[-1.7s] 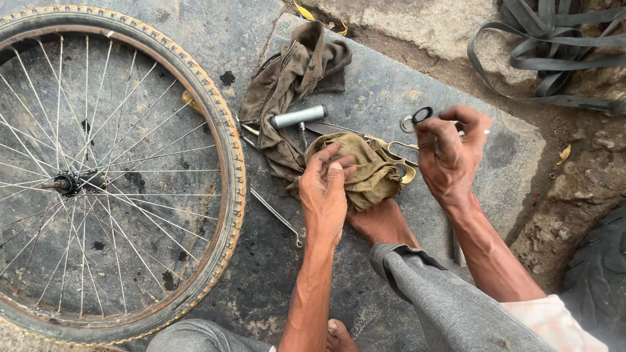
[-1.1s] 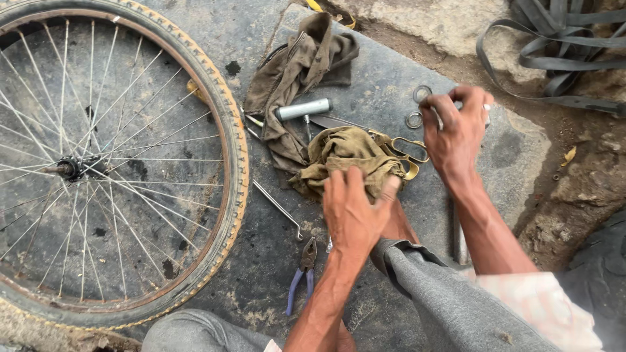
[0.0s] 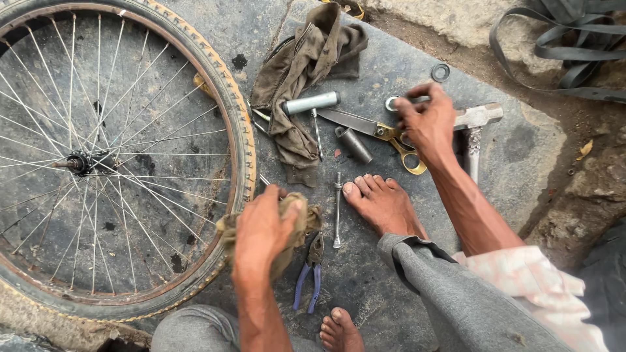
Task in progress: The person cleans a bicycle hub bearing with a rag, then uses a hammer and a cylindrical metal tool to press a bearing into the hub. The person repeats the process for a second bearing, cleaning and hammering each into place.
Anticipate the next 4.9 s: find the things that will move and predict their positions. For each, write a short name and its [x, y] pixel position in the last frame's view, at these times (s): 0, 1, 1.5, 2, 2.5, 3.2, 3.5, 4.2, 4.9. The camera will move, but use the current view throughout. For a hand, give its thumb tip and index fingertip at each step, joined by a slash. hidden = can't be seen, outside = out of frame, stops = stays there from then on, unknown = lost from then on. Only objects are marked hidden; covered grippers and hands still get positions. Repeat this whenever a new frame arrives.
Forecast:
silver bearing cup ring: [393, 104] [396, 102] [398, 111] [433, 104] [438, 111] [392, 95] [392, 95] hidden hidden
dark steel cylindrical socket: [354, 146] [343, 159] [338, 164] [341, 164] [343, 164] [337, 149] [368, 110] [383, 98] [394, 97]
steel hammer: [473, 135] [473, 135] [473, 135] [473, 135] [473, 135] [473, 135] [488, 128] [508, 122] [485, 133]
left hand: [290, 201]/[280, 194] [351, 165]/[341, 168] [348, 172]/[340, 177] [351, 173]/[344, 177] [352, 172]/[344, 178] [349, 154]/[337, 141] [379, 120]/[373, 96] [390, 108]/[390, 83] [395, 112]/[397, 85]
right hand: [400, 103]/[410, 96] [392, 112]/[407, 96] [397, 127]/[407, 103] [452, 106]/[426, 110] [461, 112]/[423, 118] [411, 105]/[413, 71] [473, 138]/[485, 114] [463, 148]/[478, 124] [453, 171]/[477, 152]

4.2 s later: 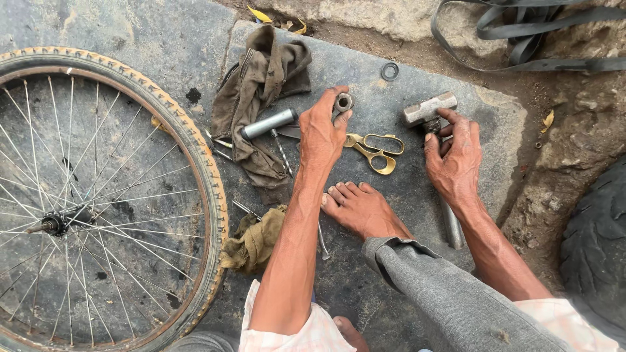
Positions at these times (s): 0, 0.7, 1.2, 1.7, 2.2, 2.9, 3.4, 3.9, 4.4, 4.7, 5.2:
dark steel cylindrical socket: [342, 103] [353, 100] [356, 96] [364, 90] [363, 94] [361, 94] [364, 92] [365, 92] [360, 95] [363, 93] [358, 95]
steel hammer: [433, 125] [432, 129] [341, 122] [256, 153] [277, 150] [274, 157] [255, 165] [277, 148] [290, 157] [300, 140] [262, 161]
left hand: [350, 112]/[345, 88] [357, 115]/[352, 88] [366, 105]/[356, 83] [372, 101]/[361, 78] [371, 100]/[360, 78] [369, 99]/[360, 78] [372, 100]/[360, 77] [370, 99]/[360, 77] [368, 101]/[357, 79] [368, 102]/[358, 80] [365, 100]/[349, 81]
right hand: [431, 137]/[441, 111] [429, 160]/[449, 137] [425, 137]/[436, 87] [409, 122]/[408, 73] [409, 129]/[407, 83] [405, 117]/[409, 73] [404, 115]/[404, 75] [403, 118]/[407, 74] [404, 129]/[407, 88] [409, 116]/[413, 75] [387, 126]/[389, 82]

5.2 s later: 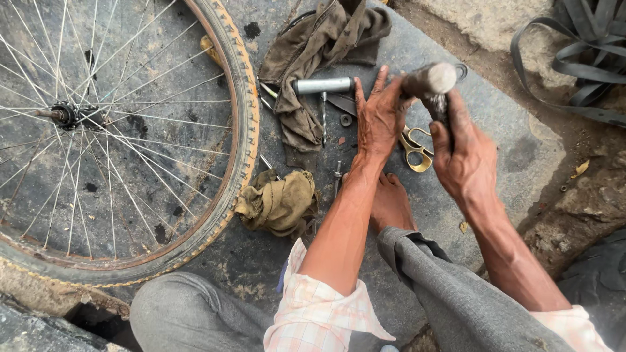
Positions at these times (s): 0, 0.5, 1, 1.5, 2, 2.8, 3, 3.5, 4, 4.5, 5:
dark steel cylindrical socket: [409, 87] [404, 88] [405, 91] [414, 91] [418, 88] [409, 91] [413, 88] [414, 87] [415, 87] [401, 83] [345, 139]
steel hammer: [434, 93] [442, 88] [440, 94] [439, 83] [452, 80] [442, 91] [448, 99] [451, 99] [449, 99] [468, 100] [478, 134]
left hand: [414, 95]/[406, 71] [410, 100]/[409, 72] [418, 107]/[412, 71] [419, 100]/[411, 71] [417, 99]/[419, 72] [417, 100]/[411, 71] [415, 99]/[417, 73] [416, 100]/[416, 75] [415, 100]/[416, 73] [410, 93]/[404, 69] [359, 146]/[342, 142]
right hand: [435, 126]/[454, 82] [440, 120]/[460, 80] [437, 128]/[458, 87] [440, 119]/[458, 76] [451, 115]/[472, 72] [439, 127]/[458, 83] [444, 134]/[465, 95] [446, 130]/[470, 90] [446, 133]/[470, 93] [458, 125]/[483, 98] [461, 150]/[466, 142]

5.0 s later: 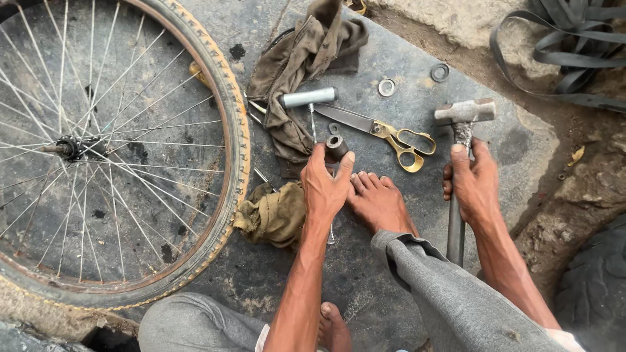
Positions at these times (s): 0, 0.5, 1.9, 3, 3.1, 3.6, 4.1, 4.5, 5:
dark steel cylindrical socket: [336, 147] [346, 99] [320, 31] [356, 56] [356, 57] stops
steel hammer: [463, 131] [468, 135] [463, 135] [467, 125] [461, 108] [369, 54] [381, 45] [381, 49] [373, 47]
brown zippered cloth: [298, 62] [298, 62] [257, 100] [273, 100] stops
left hand: [351, 152]/[334, 150] [363, 107]/[349, 103] [335, 42]/[316, 23] [362, 72]/[360, 45] [363, 74]/[360, 46] [368, 66]/[359, 41] [369, 65]/[357, 38] [367, 66]/[356, 41] [366, 69]/[353, 50]
right hand: [454, 147]/[459, 138] [463, 148]/[482, 153] [280, 141]/[269, 121] [449, 155]/[469, 136] [452, 145]/[472, 118] [386, 92]/[386, 39] [394, 88]/[400, 36] [396, 92]/[400, 44] [389, 92]/[391, 41]

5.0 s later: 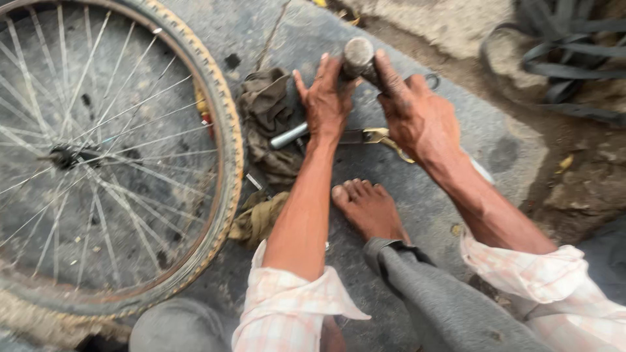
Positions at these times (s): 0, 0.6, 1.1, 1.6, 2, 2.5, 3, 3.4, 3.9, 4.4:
steel hammer: [362, 63] [376, 57] [370, 63] [366, 59] [375, 59] [375, 66] [371, 62] [362, 68] [371, 61] [370, 61]
left hand: [359, 79]/[346, 60] [361, 80]/[352, 54] stops
right hand: [381, 102]/[381, 54] [388, 98]/[396, 44] [387, 102]/[393, 52] [384, 98]/[389, 51] [394, 103]/[402, 55] [393, 101]/[401, 53] [391, 100]/[394, 53] [384, 102]/[387, 55] [394, 100]/[399, 51] [390, 98]/[395, 51]

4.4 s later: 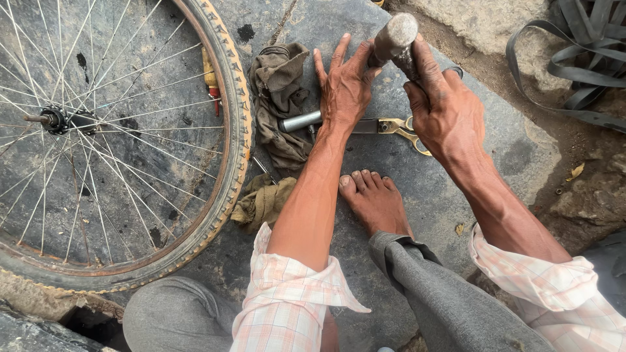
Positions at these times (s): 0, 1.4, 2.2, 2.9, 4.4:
dark steel cylindrical socket: [376, 59] [374, 60] [377, 59] [379, 59] [331, 185]
steel hammer: [399, 45] [394, 55] [393, 60] [409, 55] [478, 144]
left hand: [381, 69]/[373, 39] [387, 74]/[376, 37] [386, 71]/[381, 40] [387, 69]/[383, 41] [357, 83]/[352, 59]
right hand: [407, 89]/[420, 39] [403, 100]/[412, 53] [405, 99]/[416, 52] [418, 101]/[435, 53] [457, 160]/[482, 158]

